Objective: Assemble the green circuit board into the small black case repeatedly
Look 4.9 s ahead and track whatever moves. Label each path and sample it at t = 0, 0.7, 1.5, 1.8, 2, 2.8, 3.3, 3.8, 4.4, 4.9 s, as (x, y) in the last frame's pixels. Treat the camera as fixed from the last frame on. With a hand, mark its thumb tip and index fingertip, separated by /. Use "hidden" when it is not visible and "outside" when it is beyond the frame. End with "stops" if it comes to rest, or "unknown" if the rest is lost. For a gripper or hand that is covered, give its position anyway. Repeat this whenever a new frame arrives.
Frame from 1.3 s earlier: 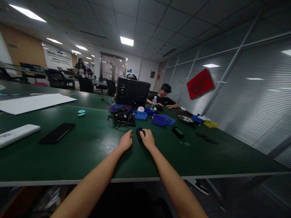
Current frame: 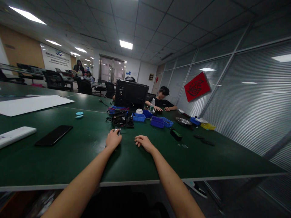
small black case: (117, 133) (79, 128) (122, 132) (138, 134) (139, 135) (157, 132) (144, 134) (141, 140) stops
left hand: (120, 135)/(119, 130) (87, 127)/(73, 126) (125, 134)/(119, 130) unknown
right hand: (137, 140)/(135, 138) (136, 140)/(135, 139) (137, 139)/(136, 137) (139, 135)/(141, 131) (139, 139)/(143, 133) (155, 134)/(161, 134) (149, 132)/(146, 135) (148, 135)/(148, 143) (143, 136)/(141, 135) (147, 133)/(145, 136)

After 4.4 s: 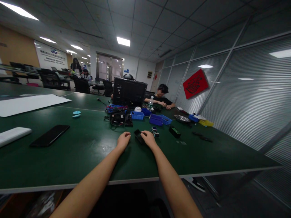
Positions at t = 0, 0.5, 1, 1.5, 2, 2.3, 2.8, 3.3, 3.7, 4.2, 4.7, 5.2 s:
small black case: (139, 136) (140, 138) (140, 137) (140, 137) (140, 137) (141, 137) (141, 141) (139, 138) (139, 139) (140, 139) (140, 139) (150, 134)
green circuit board: (155, 131) (155, 131) (154, 131) (148, 131) (145, 131) (145, 132) (144, 131) (140, 131) (140, 134) (140, 135) (140, 136) (151, 131)
left hand: (129, 136)/(130, 134) (136, 140)/(136, 132) (138, 143)/(140, 136) (138, 144)/(140, 136) (138, 144)/(140, 136) (140, 148)/(144, 138) (138, 147)/(139, 141) (135, 142)/(134, 131) stops
right hand: (142, 134)/(140, 133) (146, 131)/(144, 134) (155, 132)/(158, 135) (149, 133)/(153, 134) (145, 135)/(148, 132) (145, 135)/(147, 132) (146, 134)/(147, 130) (144, 135)/(143, 129) (144, 137)/(143, 131) (143, 137)/(142, 133) (143, 140)/(142, 134) (152, 131)/(154, 133)

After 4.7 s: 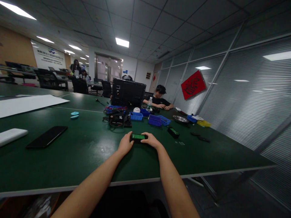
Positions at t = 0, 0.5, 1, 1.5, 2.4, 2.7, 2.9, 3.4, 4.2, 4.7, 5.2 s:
small black case: (139, 139) (149, 134) (138, 137) (135, 136) (135, 133) (131, 137) (132, 137) (124, 134) (73, 127) (108, 131) (139, 134)
green circuit board: (139, 137) (150, 132) (138, 134) (136, 133) hidden hidden hidden hidden hidden hidden hidden
left hand: (132, 141)/(132, 132) (133, 141)/(132, 132) (135, 141)/(132, 132) (135, 140)/(134, 134) (132, 142)/(134, 138) (123, 137)/(125, 133) (129, 134)/(126, 131) (125, 137)/(119, 127) (77, 130)/(63, 125) (109, 133)/(105, 129) (135, 139)/(137, 133)
right hand: (142, 141)/(141, 135) (151, 132)/(153, 133) (140, 134)/(141, 137) (139, 137)/(138, 139) (138, 137)/(137, 129) (139, 133)/(138, 130) (140, 134)/(138, 132) (138, 137)/(136, 135) (137, 138)/(135, 137) (136, 138)/(135, 137) (136, 137)/(140, 130)

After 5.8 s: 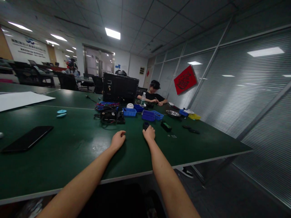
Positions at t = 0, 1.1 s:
small black case: (146, 127) (130, 137)
right hand: (145, 130)/(149, 127) (150, 125)/(151, 126)

